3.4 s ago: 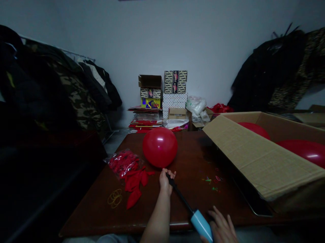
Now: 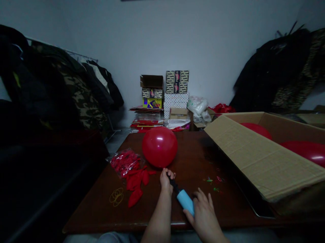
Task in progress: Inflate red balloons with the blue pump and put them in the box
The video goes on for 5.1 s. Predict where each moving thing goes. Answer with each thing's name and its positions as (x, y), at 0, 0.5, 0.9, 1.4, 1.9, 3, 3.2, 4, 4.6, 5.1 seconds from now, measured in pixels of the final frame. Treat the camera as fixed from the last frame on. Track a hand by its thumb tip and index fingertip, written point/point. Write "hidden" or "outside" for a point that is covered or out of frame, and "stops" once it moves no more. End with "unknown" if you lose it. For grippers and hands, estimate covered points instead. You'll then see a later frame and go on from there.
blue hand pump: (185, 200) (188, 204) (190, 207) (193, 210) (182, 195) (199, 220) (202, 224) (184, 198) (187, 203) (203, 224)

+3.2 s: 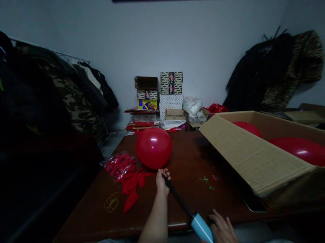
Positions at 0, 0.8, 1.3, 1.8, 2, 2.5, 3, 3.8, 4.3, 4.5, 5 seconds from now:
blue hand pump: (199, 224) (180, 199) (183, 204) (199, 224) (198, 224) (188, 209) (176, 193) (188, 213) (196, 227) (192, 220) (179, 201)
right hand: (206, 239)/(206, 228) (183, 204)/(186, 200) (185, 211)/(190, 205) (204, 242)/(207, 230) (203, 238)/(206, 228) (190, 217)/(195, 210) (176, 198)/(181, 191) unknown

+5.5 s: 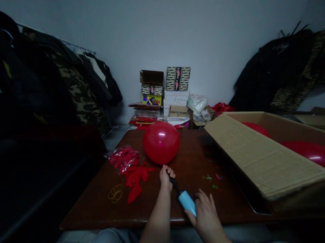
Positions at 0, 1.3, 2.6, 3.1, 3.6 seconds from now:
blue hand pump: (186, 201) (199, 218) (182, 194) (204, 225) (200, 223)
right hand: (188, 209)/(193, 203) (204, 232)/(206, 220) (182, 199)/(187, 194) (209, 240)/(211, 228) (204, 235)/(207, 223)

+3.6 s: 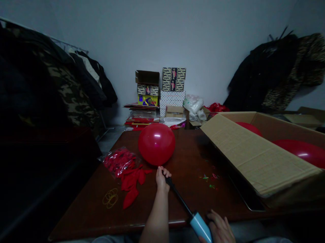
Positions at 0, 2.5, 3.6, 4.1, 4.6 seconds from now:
blue hand pump: (198, 223) hidden (177, 194) (204, 216) (188, 189)
left hand: (160, 165)/(163, 169) (161, 165)/(163, 169) (160, 165)/(163, 169) (162, 165)/(163, 171) (155, 161)/(157, 165)

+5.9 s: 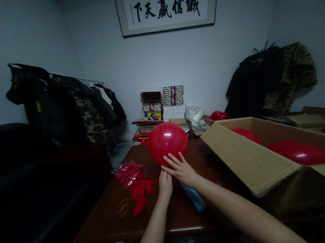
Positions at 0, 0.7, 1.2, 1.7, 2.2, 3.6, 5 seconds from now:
inflated red balloon: (168, 143) (177, 153) (173, 148) (174, 159) (175, 162) (171, 161) (176, 174)
left hand: (169, 170)/(171, 165) (169, 169)/(172, 167) (176, 165)/(179, 165) (191, 173)/(195, 173) (193, 178)/(198, 179) (177, 168)/(178, 169) (169, 169)/(173, 168)
right hand: (172, 173)/(163, 166) (172, 167)/(166, 163) (191, 160)/(189, 147) (214, 175)/(208, 171) (220, 179)/(218, 184) (181, 171)/(179, 168) (177, 166)/(172, 165)

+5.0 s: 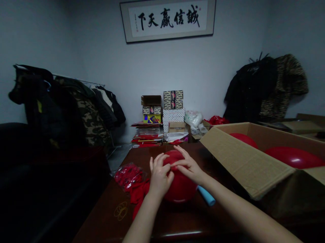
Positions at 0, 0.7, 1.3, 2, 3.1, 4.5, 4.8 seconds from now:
inflated red balloon: (177, 175) (177, 179) (181, 171) (181, 179) (170, 177) (169, 173) (166, 177)
small pink tie: (172, 167) (175, 166) (171, 168) hidden hidden (166, 169) (163, 169)
left hand: (170, 171)/(174, 170) (172, 172)/(175, 172) (170, 169)/(173, 170) (170, 176)/(173, 173) (162, 177)/(163, 178) (159, 170)/(166, 166) (158, 171)/(161, 164)
right hand: (178, 168)/(172, 167) (174, 170)/(173, 162) (172, 170)/(170, 168) (171, 172)/(170, 173) (169, 176)/(168, 175) (167, 176)/(166, 176) (167, 177)/(165, 177)

